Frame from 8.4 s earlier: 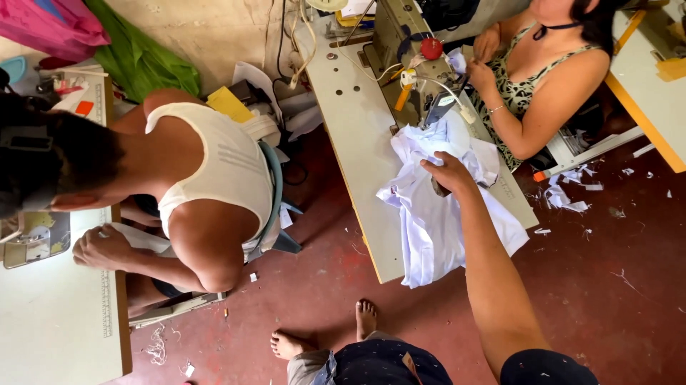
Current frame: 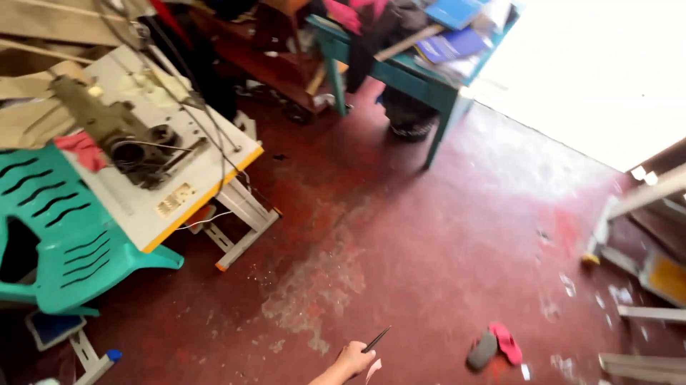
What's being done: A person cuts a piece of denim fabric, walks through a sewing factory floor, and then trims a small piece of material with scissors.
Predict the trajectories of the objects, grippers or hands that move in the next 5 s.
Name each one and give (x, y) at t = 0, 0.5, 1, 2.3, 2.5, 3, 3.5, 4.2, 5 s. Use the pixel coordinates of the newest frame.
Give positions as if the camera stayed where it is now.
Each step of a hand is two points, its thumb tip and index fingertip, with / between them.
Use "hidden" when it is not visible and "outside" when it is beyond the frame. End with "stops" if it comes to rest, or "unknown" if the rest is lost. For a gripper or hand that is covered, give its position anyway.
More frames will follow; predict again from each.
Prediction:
large rusty tailor's shears: (371, 344) hidden hidden outside stops
black-handled scissors: hidden (449, 180) outside outside outside outside outside outside outside
cream-handled scissors: hidden (474, 178) outside outside outside outside stops

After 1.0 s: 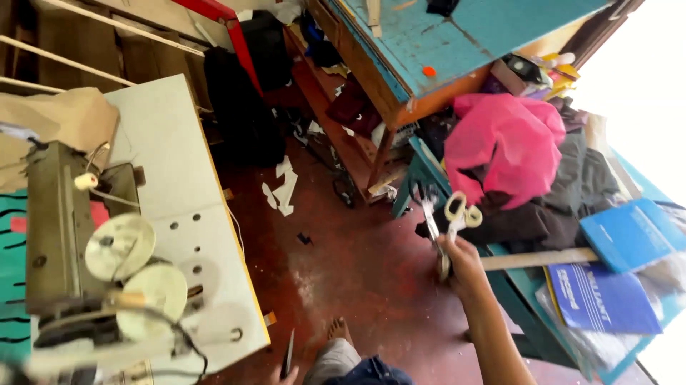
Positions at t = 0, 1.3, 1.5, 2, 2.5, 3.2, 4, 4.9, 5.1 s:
black-handled scissors: (429, 217) outside (441, 19) (441, 23) outside (446, 67) (438, 88) (426, 88) (435, 81)
cream-handled scissors: (456, 227) outside (474, 11) (467, 25) stops
small gray-brown sharpening stone: hidden (443, 38) (443, 38) (443, 38) (443, 38) (443, 38) (438, 52) (431, 58) (430, 59)
right hand: (440, 240)/(442, 248) outside/(462, 0) (466, 12)/(459, 19) (474, 23)/(484, 22) (438, 15)/(443, 15) (437, 70)/(456, 63) (431, 85)/(427, 92) (422, 86)/(422, 91) (430, 81)/(431, 86)

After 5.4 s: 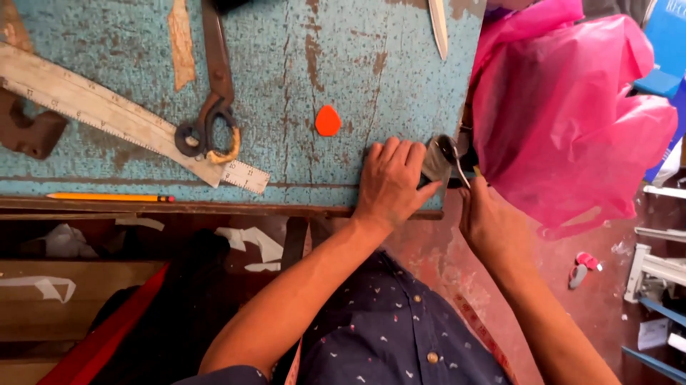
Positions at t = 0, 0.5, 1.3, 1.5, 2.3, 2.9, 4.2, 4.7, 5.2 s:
black-handled scissors: (461, 174) (456, 142) (460, 177) (458, 158) (456, 147) (454, 149) (468, 185) (461, 151) (474, 175)
right hand: (463, 188)/(475, 196) (463, 173)/(474, 173) (464, 189)/(475, 188) (464, 180)/(474, 180) (464, 175)/(475, 174) (463, 174)/(474, 173) (472, 200)/(482, 193) (464, 174)/(477, 177) (468, 186)/(479, 185)

